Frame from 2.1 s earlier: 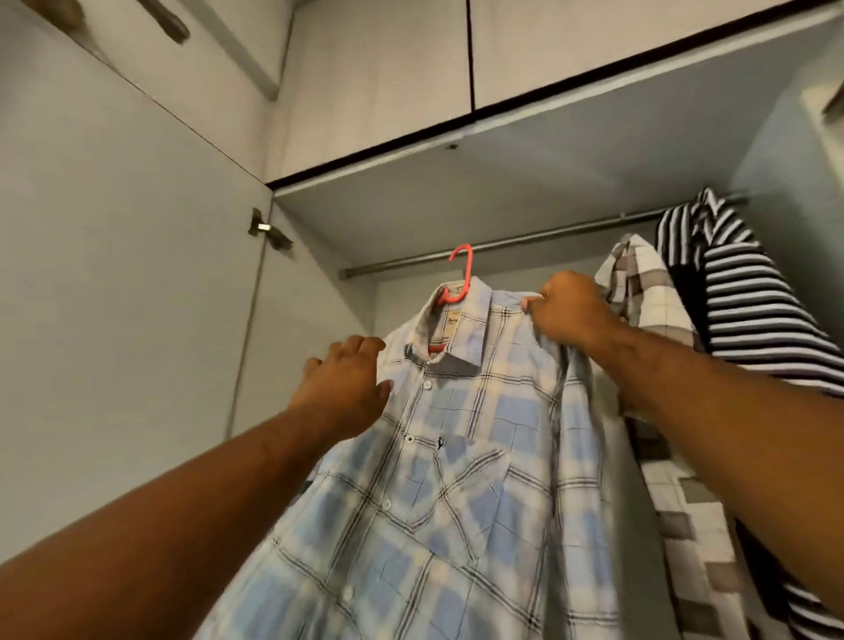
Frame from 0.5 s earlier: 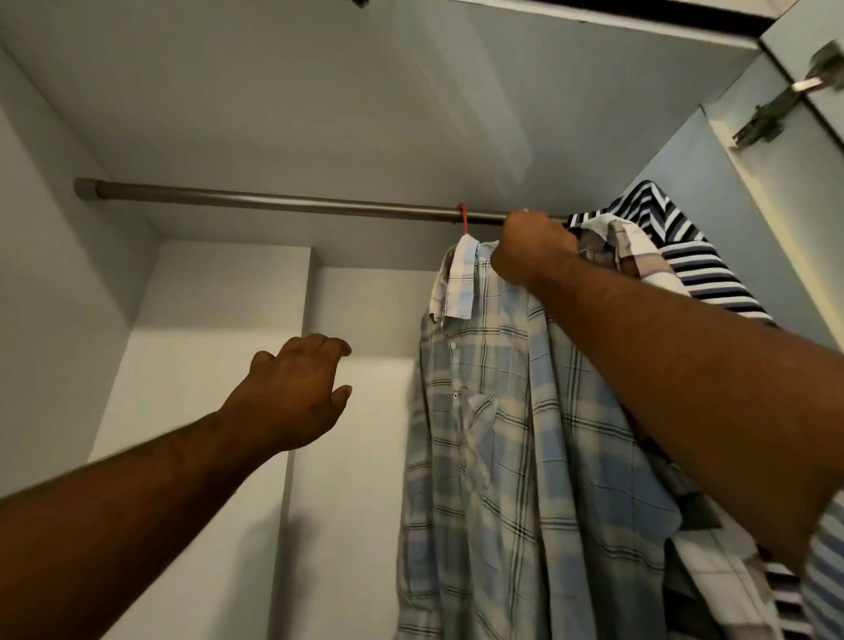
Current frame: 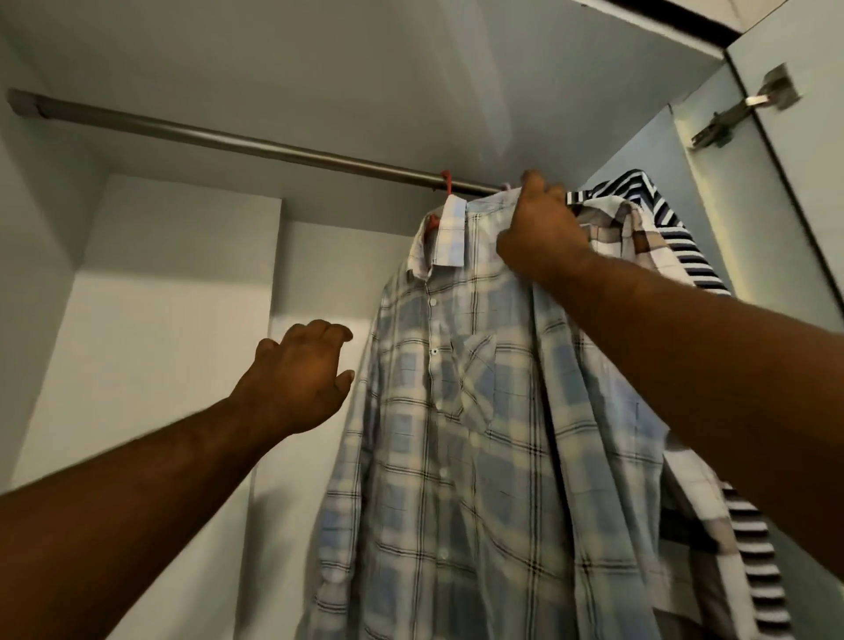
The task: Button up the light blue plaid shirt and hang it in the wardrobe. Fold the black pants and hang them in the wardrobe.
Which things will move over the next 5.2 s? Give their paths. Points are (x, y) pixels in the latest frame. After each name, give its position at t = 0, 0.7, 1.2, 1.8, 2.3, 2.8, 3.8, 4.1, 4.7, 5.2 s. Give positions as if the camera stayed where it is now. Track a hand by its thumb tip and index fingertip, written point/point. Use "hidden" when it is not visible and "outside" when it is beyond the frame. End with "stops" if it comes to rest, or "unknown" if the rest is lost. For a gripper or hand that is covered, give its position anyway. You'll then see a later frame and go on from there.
light blue plaid shirt: (481, 429) (498, 459) (498, 459) hidden hidden hidden hidden hidden hidden hidden
red plastic hanger: (448, 189) (496, 157) hidden hidden hidden hidden hidden hidden hidden hidden
left hand: (353, 366)/(347, 326) (449, 387)/(427, 326) outside unknown
right hand: (508, 237)/(527, 183) (585, 281)/(596, 214) outside unknown

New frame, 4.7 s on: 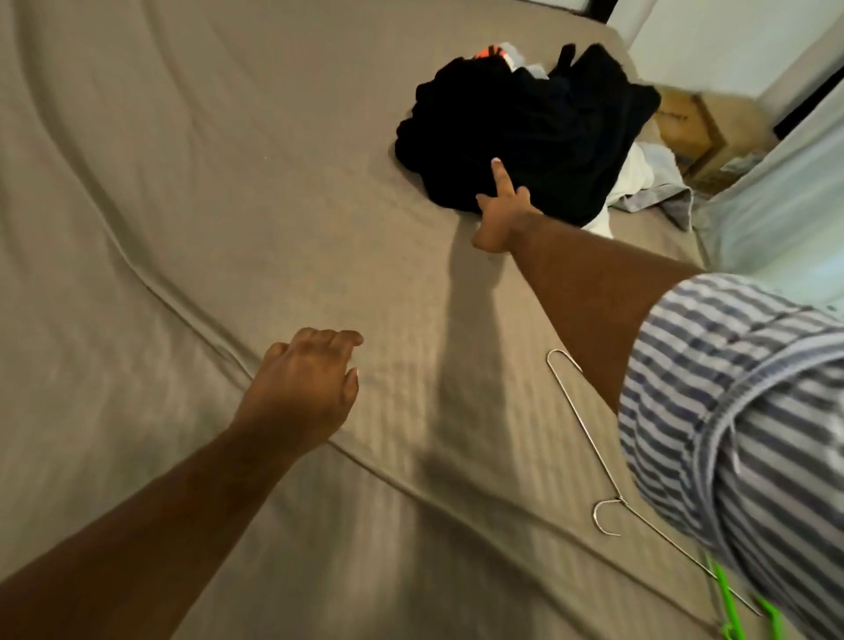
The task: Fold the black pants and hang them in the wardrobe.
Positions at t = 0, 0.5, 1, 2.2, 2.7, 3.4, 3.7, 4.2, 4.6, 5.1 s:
black printed pants: (521, 139) (513, 153) outside hidden (87, 562) outside hidden hidden hidden hidden
left hand: (356, 366)/(358, 332) (375, 394)/(369, 360) unknown
right hand: (487, 231)/(478, 196) (575, 125)/(566, 108) unknown

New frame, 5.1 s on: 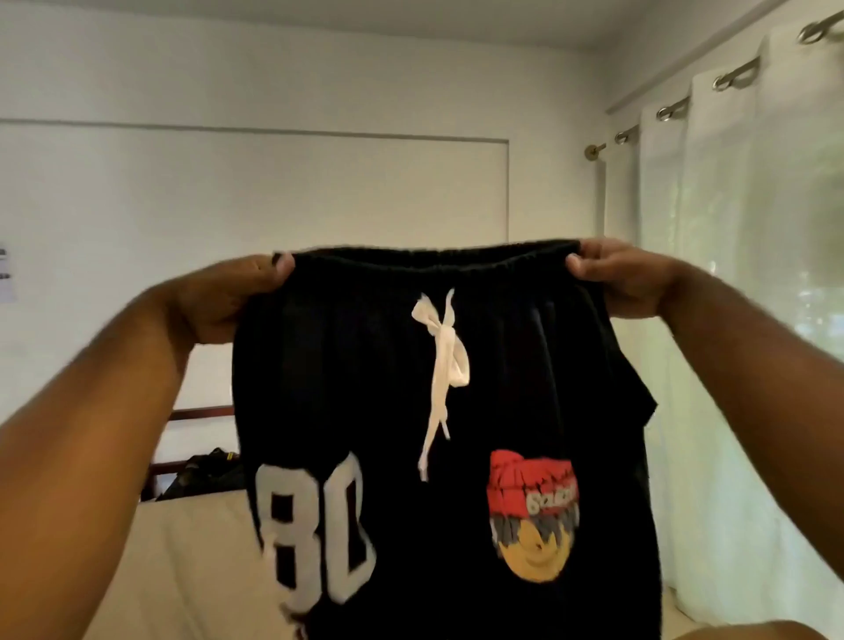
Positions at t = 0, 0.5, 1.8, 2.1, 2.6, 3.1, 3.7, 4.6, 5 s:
black printed pants: (446, 475) (455, 475) (464, 475) (486, 432) (460, 405) (463, 411) (492, 444) (535, 470) (421, 439)
left hand: (314, 264)/(337, 292) (414, 293)/(406, 311) (408, 351)/(374, 304) (421, 356)/(410, 324) (369, 354)/(386, 375) (407, 542)/(412, 552) (463, 619)/(445, 547) (498, 526)/(499, 539) (341, 431)/(334, 464)
right hand: (552, 269)/(528, 281) (462, 297)/(475, 306) (434, 296)/(441, 274) (440, 216)/(445, 198) (446, 144)/(469, 145) (457, 138)/(481, 139) (469, 208)/(493, 219) (503, 212)/(520, 220) (543, 237)/(566, 257)

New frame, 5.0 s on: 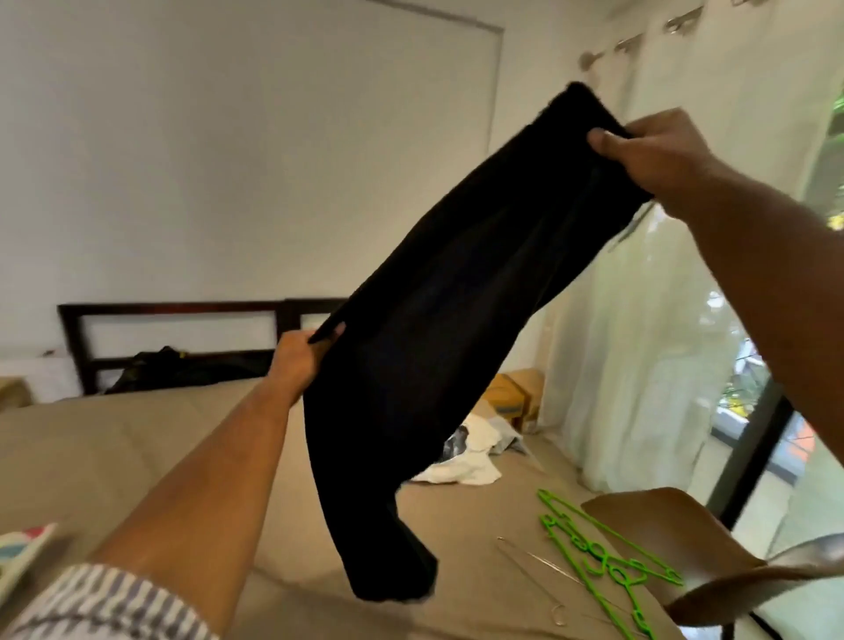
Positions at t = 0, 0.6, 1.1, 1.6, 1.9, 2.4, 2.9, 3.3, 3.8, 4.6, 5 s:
black printed pants: (422, 337) (324, 496) (389, 639) outside outside outside outside outside outside outside outside
left hand: (343, 324)/(334, 356) (288, 417)/(259, 432) outside outside outside outside outside outside outside outside outside
right hand: (588, 130)/(598, 159) (519, 430)/(519, 446) outside/(541, 630) outside outside outside outside outside outside outside outside

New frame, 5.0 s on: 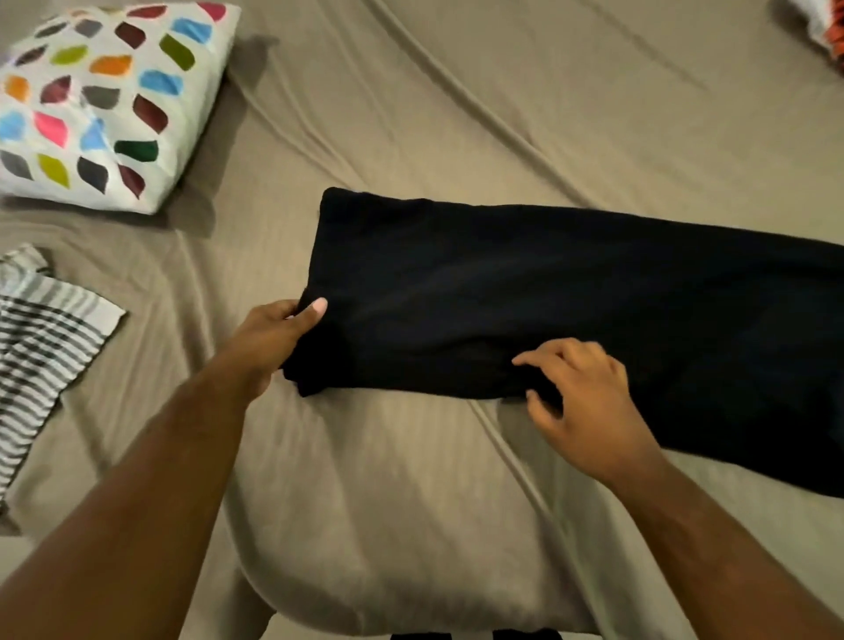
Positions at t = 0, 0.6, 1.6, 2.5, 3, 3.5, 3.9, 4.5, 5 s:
black printed pants: (593, 317) (590, 320) (581, 362) (579, 379) stops
left hand: (322, 296)/(326, 310) (311, 246)/(317, 266) (257, 287)/(244, 262) (478, 389)/(458, 337) outside/(815, 357) outside outside/(837, 301) outside outside
right hand: (527, 393)/(517, 357) (532, 393)/(543, 319) (595, 492)/(577, 424) (494, 379)/(492, 338) outside outside outside outside outside

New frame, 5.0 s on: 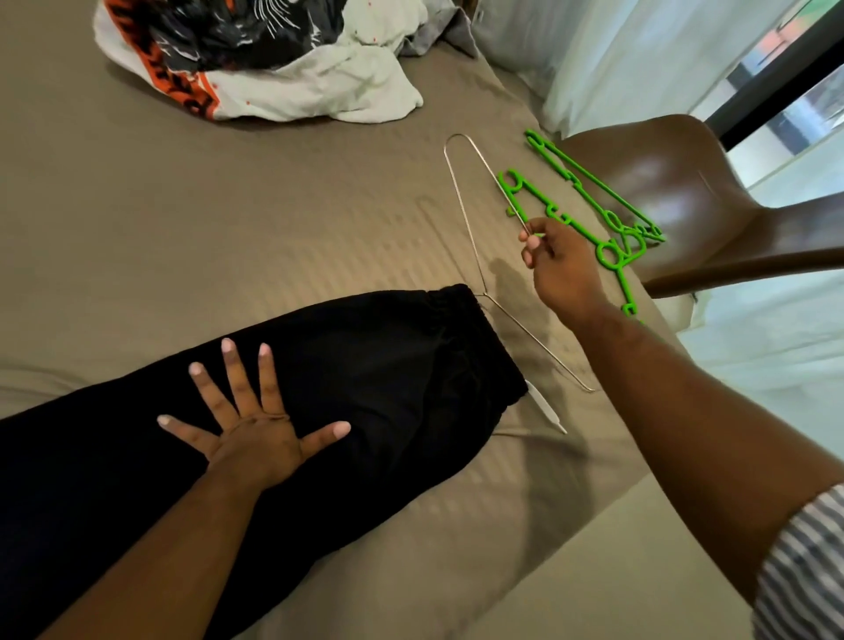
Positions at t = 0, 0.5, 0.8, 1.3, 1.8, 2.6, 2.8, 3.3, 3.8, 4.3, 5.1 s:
black printed pants: (224, 455) (224, 455) (224, 455) (224, 455) (224, 455) (224, 455) (204, 435) (193, 449) (170, 472) (183, 484) (206, 470)
silver wire hanger: (512, 271) (436, 246) (353, 401) (401, 390) (481, 382) (483, 362) (474, 375) (437, 371) (402, 406) (184, 467) outside
left hand: (356, 414)/(257, 344) (349, 413)/(263, 339) (283, 401)/(300, 370) (351, 364)/(379, 349) (447, 336)/(468, 334) (459, 333)/(478, 334) (454, 343)/(474, 346) (408, 334)/(430, 336) (372, 370)/(396, 372) (141, 432)/(169, 420) outside
right hand: (539, 241)/(519, 239) (449, 256)/(429, 254) (376, 360)/(350, 357) (408, 439)/(391, 433) (509, 382)/(500, 386) (512, 368)/(507, 358) (482, 388)/(499, 411) (473, 384)/(468, 359) (428, 389)/(472, 373) (500, 377)/(510, 346) outside

